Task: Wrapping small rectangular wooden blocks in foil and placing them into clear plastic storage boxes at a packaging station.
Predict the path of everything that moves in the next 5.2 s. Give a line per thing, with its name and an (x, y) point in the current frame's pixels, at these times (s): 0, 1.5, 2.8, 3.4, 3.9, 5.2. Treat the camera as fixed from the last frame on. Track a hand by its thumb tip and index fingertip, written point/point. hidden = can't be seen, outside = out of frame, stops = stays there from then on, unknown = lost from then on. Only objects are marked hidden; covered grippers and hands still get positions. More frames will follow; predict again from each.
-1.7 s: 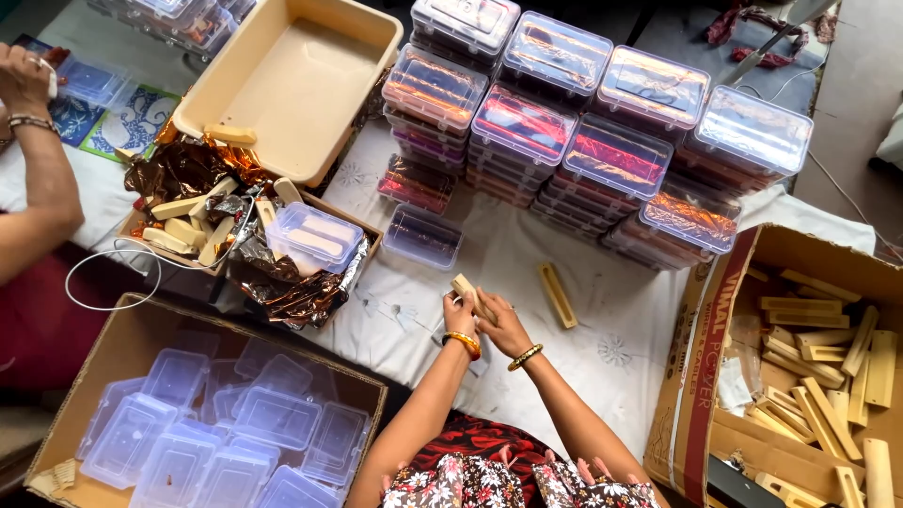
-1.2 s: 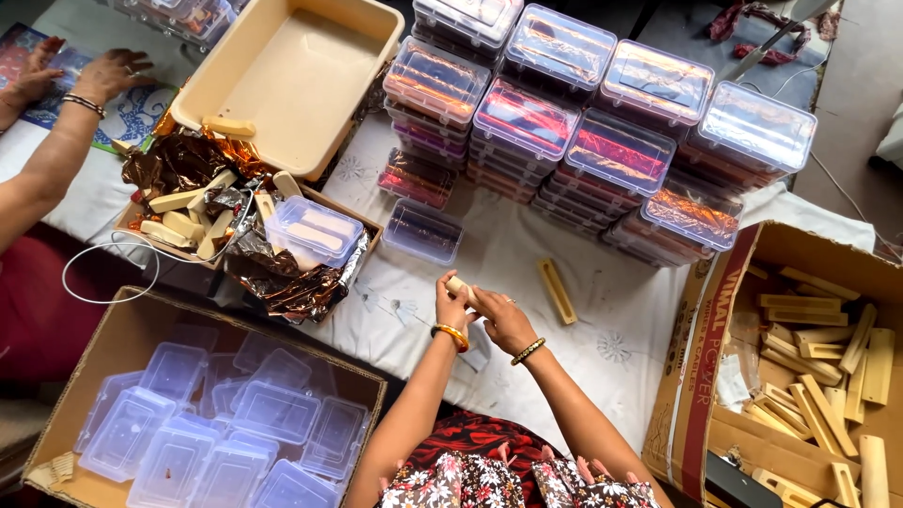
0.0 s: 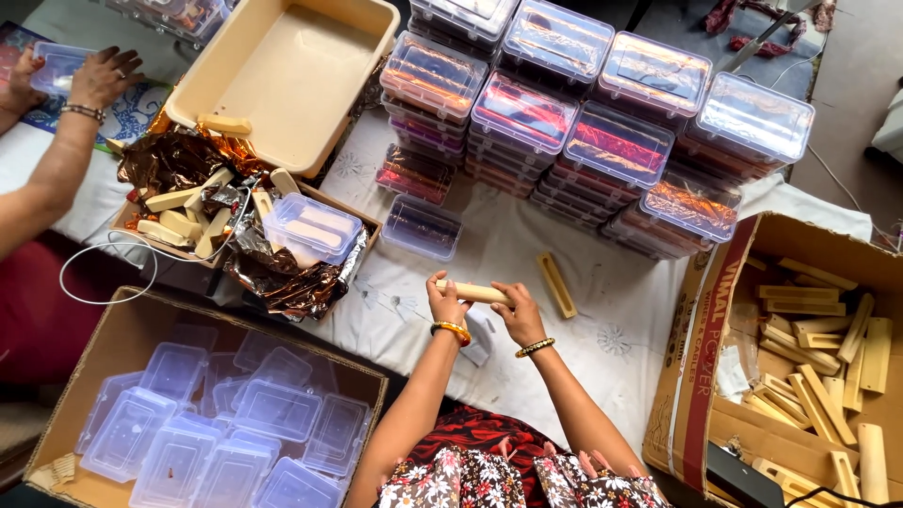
pale wooden block: (474, 292) (506, 285) (573, 268) (510, 274) (526, 272) (527, 305)
copper and silver foil sheet: hidden (306, 291) (462, 266) (512, 299) (512, 309) (501, 306)
small white cloth: (477, 337) (386, 292) stops
left hand: (450, 281)/(445, 272) (346, 291)/(347, 285) (441, 287)/(431, 262) (483, 310)/(487, 299) (498, 340)/(498, 327) (482, 277)/(479, 266)
right hand: (491, 304)/(492, 282) (514, 303)/(520, 289) (571, 286)/(574, 281) (513, 292)/(510, 283) (527, 286)/(528, 277) (522, 318)/(523, 307)

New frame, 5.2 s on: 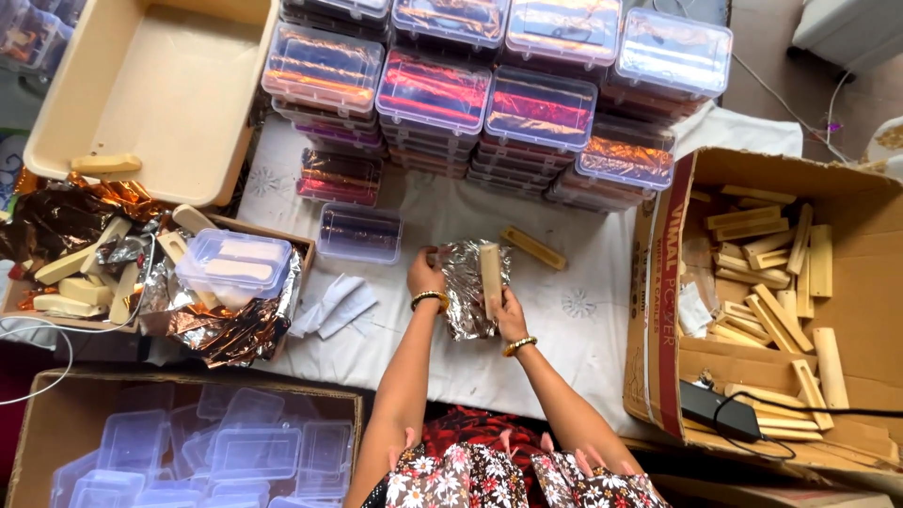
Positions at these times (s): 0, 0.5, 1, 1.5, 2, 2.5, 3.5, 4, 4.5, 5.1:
pale wooden block: (491, 279) (517, 262) (471, 294) (473, 304) (486, 302) hidden hidden hidden hidden hidden
copper and silver foil sheet: (466, 286) (481, 281) (490, 270) (487, 268) (489, 271) stops
left hand: (440, 261)/(435, 251) (471, 321)/(479, 281) (463, 343)/(464, 313) (451, 324)/(452, 315) (461, 309)/(453, 302) (462, 308)/(460, 295) (459, 294)/(450, 278) (462, 304)/(467, 291) (461, 296)/(469, 280) (466, 300)/(466, 282)
right hand: (489, 294)/(488, 282) (510, 276)/(509, 269) (490, 306)/(490, 286) (496, 315)/(489, 292) (505, 308)/(508, 292) (512, 308)/(518, 294) (503, 315)/(502, 301) (501, 311)/(499, 293) (505, 306)/(502, 290) (507, 298)/(504, 286)

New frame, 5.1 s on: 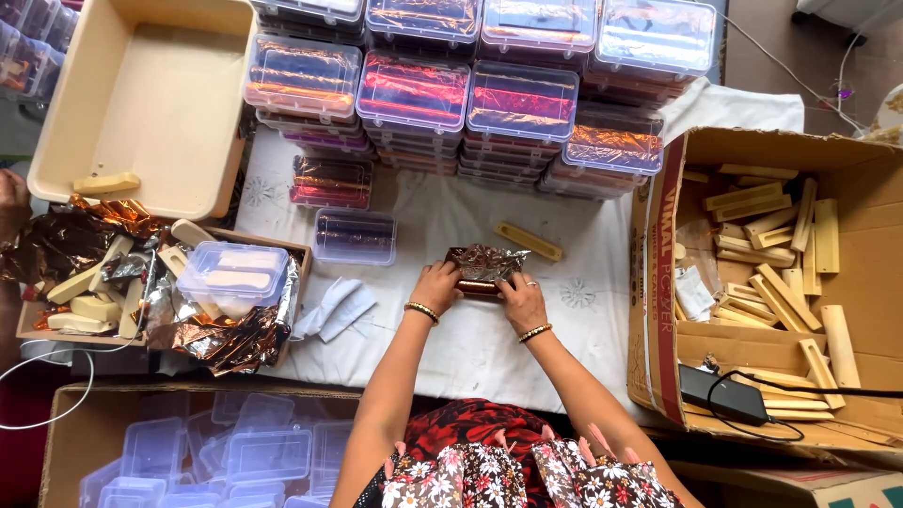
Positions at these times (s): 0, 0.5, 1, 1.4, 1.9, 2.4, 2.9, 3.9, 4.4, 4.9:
copper and silver foil sheet: (484, 271) (480, 268) (478, 268) (480, 268) (477, 265) (480, 271) (482, 275) (476, 278) (466, 286) (452, 292)
clear plastic lidded box: (354, 237) (354, 237) (354, 237) (354, 237) (354, 237) (354, 237) (354, 237) (354, 237) (364, 240) (383, 247)
left hand: (461, 295)/(461, 278) (464, 295)/(461, 279) (454, 286)/(464, 272) (462, 281)/(460, 275) (445, 246)/(453, 233) (455, 273)/(469, 261) (475, 273)/(478, 267) (471, 280)/(474, 275) (369, 281)/(367, 241) (379, 288)/(376, 230)
right hand: (502, 292)/(497, 280) (495, 294)/(496, 280) (494, 288)/(497, 274) (494, 287)/(496, 273) (496, 282)/(495, 271) (493, 283)/(497, 269) (493, 284)/(496, 272) (484, 276)/(482, 268) (487, 287)/(482, 274) (475, 291)/(467, 279)

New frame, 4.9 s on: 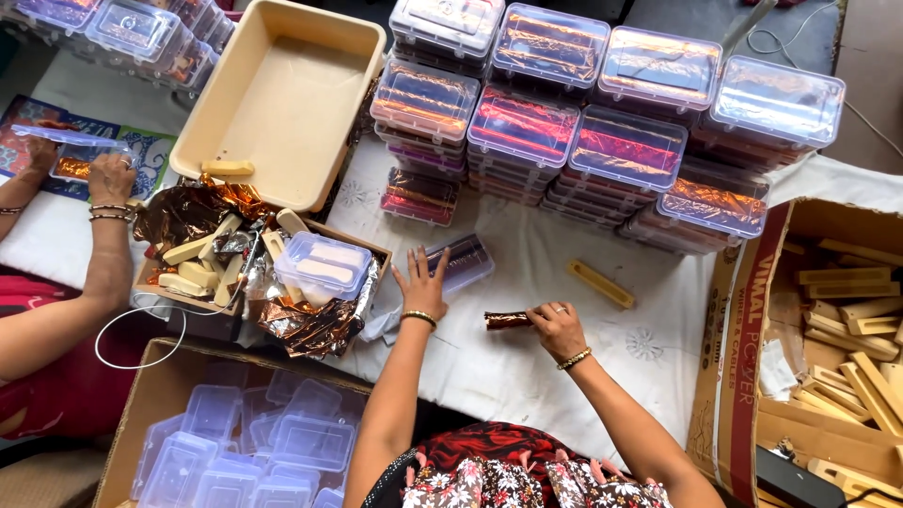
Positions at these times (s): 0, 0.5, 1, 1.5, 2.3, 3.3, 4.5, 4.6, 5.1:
copper and silver foil sheet: (511, 320) (461, 277) (452, 285) (451, 287) hidden hidden hidden hidden hidden
clear plastic lidded box: (457, 265) (450, 259) (445, 255) (443, 257) (450, 270) (464, 270) (456, 270) (458, 270) (420, 198)
left hand: (439, 304)/(448, 248) (437, 285)/(428, 238) (438, 275)/(423, 238) (437, 276)/(423, 239) (453, 316)/(457, 288) (460, 312)/(455, 259) (455, 302)/(415, 275) (455, 302)/(421, 283) (406, 227)/(374, 209)
right hand: (533, 324)/(527, 311) (483, 278)/(473, 269) (469, 279)/(463, 276) (468, 284)/(463, 276) (516, 282)/(515, 264) (498, 272)/(502, 253) (495, 273)/(498, 247) (495, 272)/(500, 250) (455, 234)/(465, 207)

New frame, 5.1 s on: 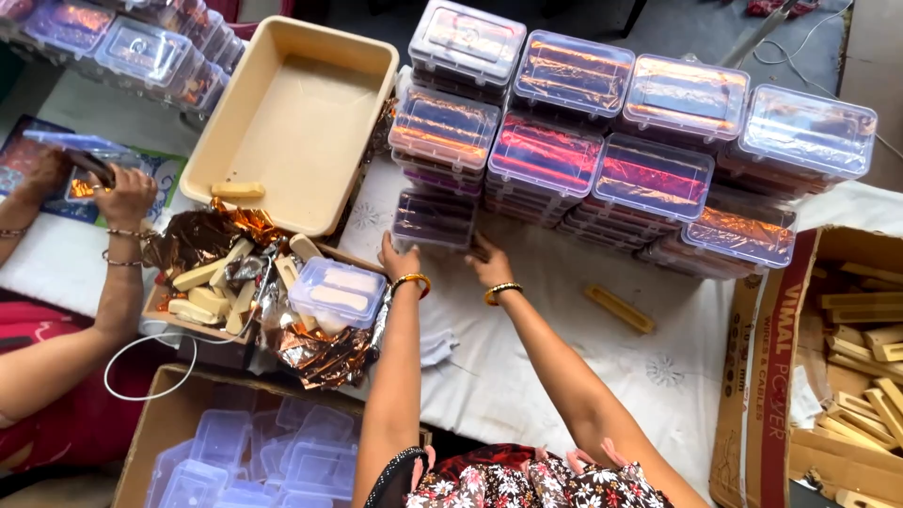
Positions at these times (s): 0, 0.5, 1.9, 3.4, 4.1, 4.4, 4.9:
clear plastic lidded box: (433, 222) (427, 212) (476, 226) stops
grooved wooden block: (621, 309) (621, 309) (569, 320) (563, 304) (571, 323) (564, 321) (578, 306)
grooved wooden block: hidden hidden hidden (753, 308) (603, 340) (594, 341) (592, 309)
left hand: (416, 249)/(384, 230) (425, 250)/(383, 235) (555, 381)/(551, 343) (555, 400)/(556, 363) (548, 369)/(558, 348) (543, 349)/(545, 334) (471, 356)/(472, 325)
right hand: (467, 256)/(476, 228) (458, 272)/(464, 240) (774, 314)/(785, 303) (745, 317)/(747, 307) (586, 350)/(601, 331) (576, 349)/(600, 321) (596, 347)/(603, 322)

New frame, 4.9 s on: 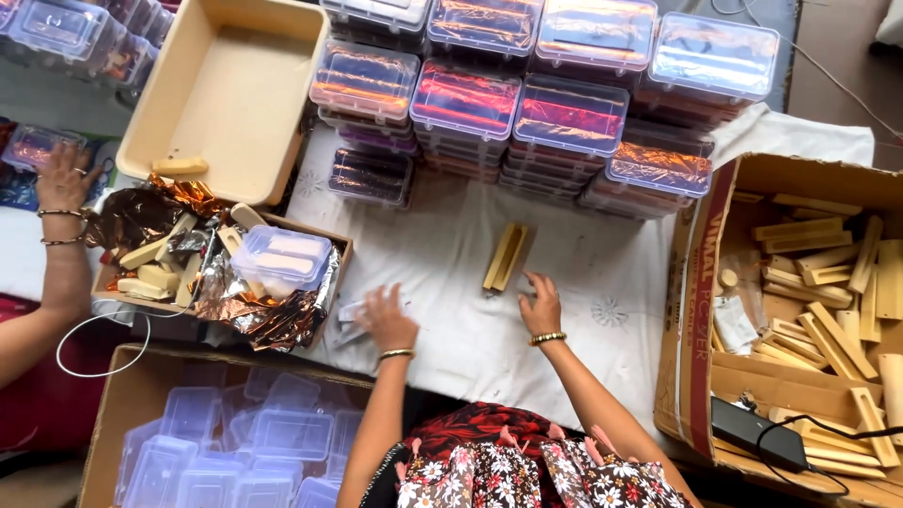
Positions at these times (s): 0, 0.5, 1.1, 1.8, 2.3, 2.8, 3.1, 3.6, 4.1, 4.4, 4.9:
small white cloth: (356, 316) (504, 310) (559, 291) (564, 283) (518, 244) (516, 244) (518, 263) (534, 245) (486, 296) (522, 257) (503, 298)
grooved wooden block: (499, 255) (499, 255) (497, 258) (485, 267) (477, 272) stops
grooved wooden block: (512, 258) (512, 258) (507, 262) (506, 269) (496, 282) (498, 283) (504, 279) (520, 289) (464, 290) (519, 313) (489, 306)
left hand: (400, 316)/(397, 286) (499, 306)/(502, 295) (487, 295)/(483, 264) (488, 321)/(495, 293) (492, 346)/(493, 309) (493, 348)/(494, 312) (495, 312)/(501, 285) (517, 320)/(517, 295) (460, 282)/(436, 273) (510, 292)/(511, 277) (472, 279)/(466, 271)
right hand: (522, 296)/(525, 271) (486, 332)/(483, 313) (526, 324)/(532, 291) (567, 312)/(557, 289) (526, 272)/(504, 247) (520, 270)/(498, 254) (516, 302)/(518, 266) (530, 255)/(546, 231) (493, 309)/(486, 289) (507, 269)/(515, 235) (502, 299)/(493, 283)

